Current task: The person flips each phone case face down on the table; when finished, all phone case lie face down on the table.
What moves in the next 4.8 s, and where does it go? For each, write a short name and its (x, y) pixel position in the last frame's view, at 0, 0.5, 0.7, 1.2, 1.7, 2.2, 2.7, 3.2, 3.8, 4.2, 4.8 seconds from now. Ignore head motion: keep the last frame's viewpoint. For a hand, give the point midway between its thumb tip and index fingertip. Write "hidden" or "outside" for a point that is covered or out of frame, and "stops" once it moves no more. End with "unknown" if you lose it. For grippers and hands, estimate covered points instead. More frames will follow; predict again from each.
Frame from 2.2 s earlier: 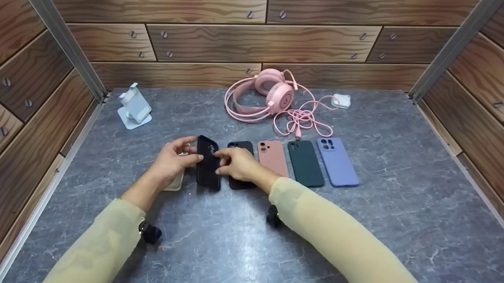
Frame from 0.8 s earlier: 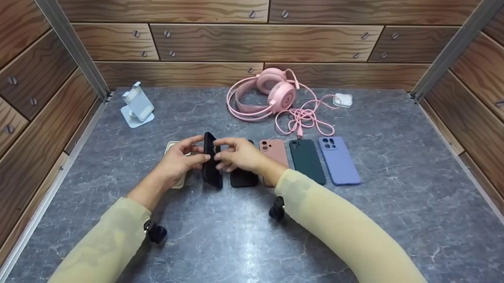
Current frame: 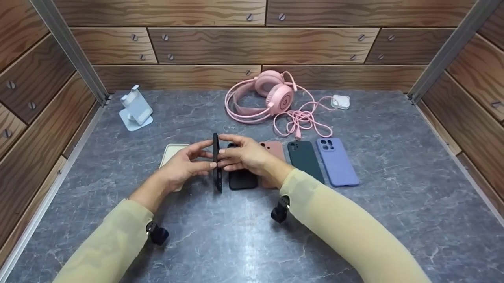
left hand: (224, 156) (228, 159) (230, 161) (230, 161) (224, 156) (217, 151) (214, 151) stops
right hand: (228, 148) (230, 148) (231, 149) (233, 151) (234, 148) (233, 146) (232, 150) (231, 154) (230, 156) (231, 158) (231, 160)

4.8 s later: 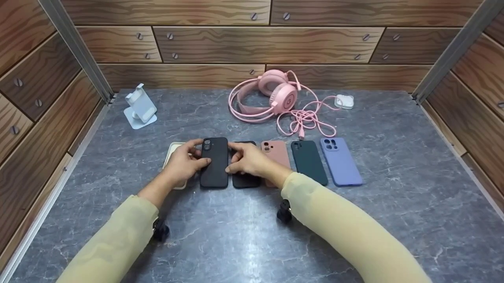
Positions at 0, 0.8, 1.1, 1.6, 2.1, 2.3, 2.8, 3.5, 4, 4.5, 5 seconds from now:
left hand: (216, 153) (217, 154) (218, 154) (217, 154) (201, 146) (192, 146) (181, 150) (177, 156) (178, 157) stops
right hand: (234, 159) (235, 161) (236, 162) (235, 162) (234, 159) (228, 153) (205, 151) (199, 157) (198, 161) stops

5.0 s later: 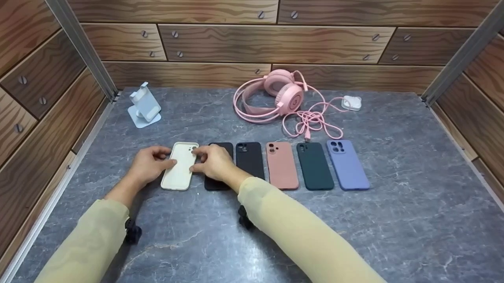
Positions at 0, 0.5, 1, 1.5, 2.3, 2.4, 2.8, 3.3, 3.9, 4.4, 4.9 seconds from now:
cream white phone case: (180, 166) (180, 165) (181, 162) (184, 161) (183, 162) (183, 162) (187, 163) (188, 163) (186, 157) (184, 159) (183, 161)
left hand: (183, 159) (183, 158) (186, 152) (192, 149) (191, 149) (192, 149) (197, 152) (198, 156) (191, 154) stops
right hand: (201, 164) (201, 164) (203, 164) (204, 163) (199, 152) (198, 151) (202, 149) (201, 151) (203, 147) (206, 154) (206, 157)

